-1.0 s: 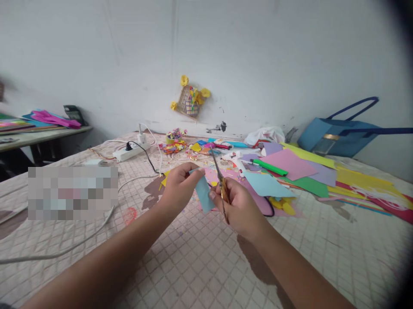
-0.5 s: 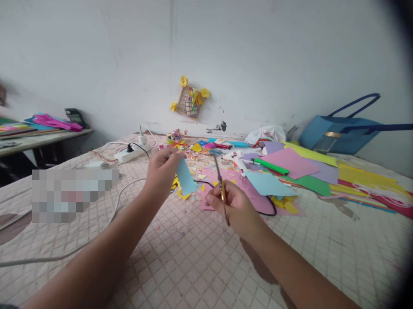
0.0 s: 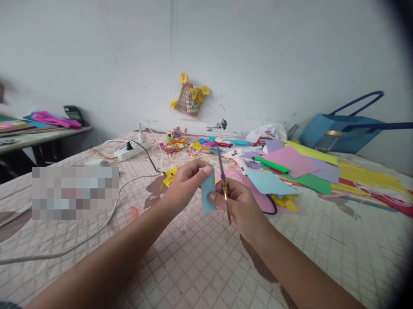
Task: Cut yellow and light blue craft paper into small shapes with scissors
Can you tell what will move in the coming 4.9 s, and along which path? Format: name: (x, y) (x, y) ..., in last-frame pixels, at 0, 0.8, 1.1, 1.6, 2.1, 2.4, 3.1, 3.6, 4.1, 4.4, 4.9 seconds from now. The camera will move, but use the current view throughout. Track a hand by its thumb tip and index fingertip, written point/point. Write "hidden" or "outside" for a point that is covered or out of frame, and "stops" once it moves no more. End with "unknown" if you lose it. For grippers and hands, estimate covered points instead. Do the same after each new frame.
gold-handled scissors: (224, 182) (252, 169) (232, 176) (261, 167) (261, 170) (263, 171) (244, 175) (222, 192) stops
light blue paper strip: (208, 189) (222, 198) (208, 207) (223, 173) (222, 171) (224, 171) (214, 150) (227, 160) (220, 166) (232, 168) (232, 163)
left hand: (211, 169)/(211, 174) (200, 183)/(210, 179) (210, 181)/(216, 185) (219, 181)/(213, 188) (216, 174)/(210, 186) (217, 177)/(210, 190) (204, 166)/(199, 179) (214, 177)/(206, 188) (217, 186)/(207, 192) (215, 184)/(209, 191) (213, 179)/(208, 191)
right hand: (209, 195)/(218, 194) (243, 171)/(237, 173) (215, 192)/(224, 189) (237, 173)/(243, 171) (237, 172)/(243, 176) (238, 171)/(246, 175) (230, 173)/(234, 185) (210, 198)/(211, 202) (210, 198)/(204, 197) (210, 199)/(206, 199) (211, 199)/(211, 202)

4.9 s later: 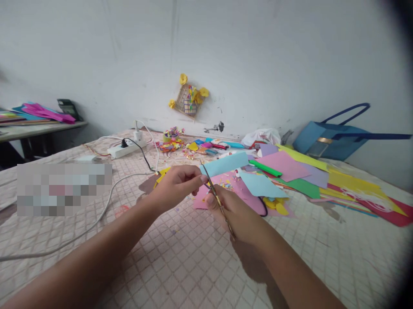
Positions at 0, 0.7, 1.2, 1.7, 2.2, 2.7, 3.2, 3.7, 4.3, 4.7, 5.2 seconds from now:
light blue paper strip: (225, 164) (223, 163) (217, 162) (220, 163) (214, 158) (214, 156) (211, 157) (209, 158) (195, 165) (197, 169) (199, 166)
left hand: (206, 179)/(200, 191) (208, 180)/(201, 192) (202, 174)/(195, 183) (205, 177)/(198, 184) (208, 180)/(201, 189) (206, 178)/(201, 184) (206, 178)/(202, 186) (207, 178)/(202, 187) (188, 157)/(191, 149) (191, 161)/(192, 152) (190, 161)/(191, 153)
right hand: (202, 199)/(203, 201) (201, 197)/(208, 204) (201, 200)/(213, 208) (201, 198)/(213, 208) (201, 198)/(207, 206) (201, 197)/(212, 207) (200, 198)/(214, 207) (201, 197)/(210, 206) (197, 204)/(208, 213) (196, 206)/(208, 214) (197, 203)/(211, 213)

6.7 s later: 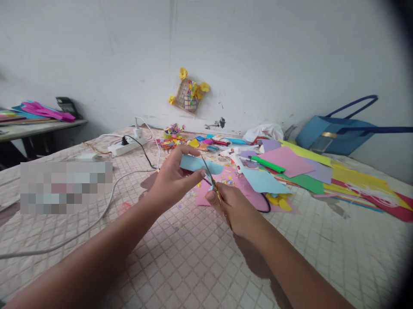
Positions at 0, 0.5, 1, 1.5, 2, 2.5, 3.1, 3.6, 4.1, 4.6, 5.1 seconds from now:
gold-handled scissors: (216, 188) (217, 188) (217, 189) (216, 187) (213, 186) (216, 184) (213, 188) (210, 194) (215, 189) (235, 174) (285, 178)
light blue paper strip: (200, 165) (201, 168) (202, 171) (202, 172) (201, 173) (204, 170) (202, 174) (196, 186) (189, 220) stops
small light blue paper cutout: hidden hidden hidden hidden hidden hidden hidden (205, 176) (200, 169) (216, 183) hidden
left hand: (205, 172)/(199, 158) (207, 174)/(199, 163) (210, 177)/(199, 168) (211, 176)/(199, 170) (195, 160)/(204, 151) (206, 174)/(207, 154) (201, 166)/(207, 146) (204, 176)/(202, 180) (198, 166)/(199, 172) (213, 182)/(211, 190) (193, 215)/(185, 207)
right hand: (202, 195)/(214, 204) (202, 194)/(213, 202) (203, 193)/(211, 202) (201, 194)/(208, 201) (204, 192)/(216, 201) (202, 192)/(212, 202) (200, 194)/(213, 203) (197, 201)/(209, 207) (205, 197)/(223, 206) (219, 186)/(223, 183) (281, 195)/(290, 197)

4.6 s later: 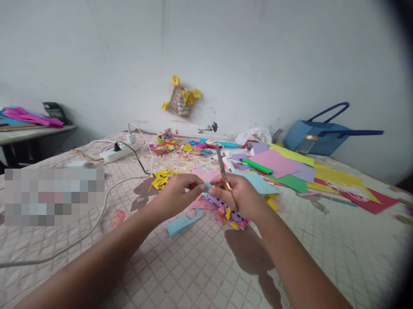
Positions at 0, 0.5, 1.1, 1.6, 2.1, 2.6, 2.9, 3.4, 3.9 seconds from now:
gold-handled scissors: (225, 178) (272, 179) (249, 165) (221, 171) (221, 181) (247, 169) (201, 194) (204, 194) (206, 192)
light blue paper strip: (183, 223) (183, 224) (192, 213) (200, 201) (199, 194) (193, 167) (168, 149) (189, 168) (190, 170)
left hand: (205, 186)/(203, 194) (187, 219)/(179, 212) (185, 212)/(184, 212) (195, 193)/(201, 200) (197, 195)/(202, 177) (196, 173)/(192, 179) (177, 157)/(174, 165) (196, 174)/(194, 177) (199, 176)/(200, 174)
right hand: (210, 190)/(214, 187) (269, 195)/(276, 197) (235, 171)/(243, 180) (204, 196)/(218, 192) (210, 201)/(218, 197) (231, 169)/(233, 183) (190, 195)/(196, 204) (189, 196)/(196, 205) (194, 192)/(195, 198)

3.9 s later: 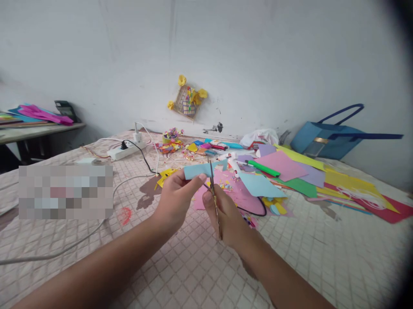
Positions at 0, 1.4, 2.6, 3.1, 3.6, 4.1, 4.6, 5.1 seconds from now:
left hand: (206, 177)/(208, 175) (206, 178)/(204, 180) (201, 181)/(194, 184) (204, 181)/(199, 183) (207, 178)/(206, 187) (207, 179)/(205, 190) (207, 178)/(202, 190) (206, 178)/(199, 188)
right hand: (202, 193)/(201, 199) (204, 193)/(210, 205) (202, 199)/(213, 208) (205, 197)/(211, 208) (204, 197)/(208, 206) (204, 198)/(211, 206) (205, 197)/(215, 207) (205, 197)/(215, 208)

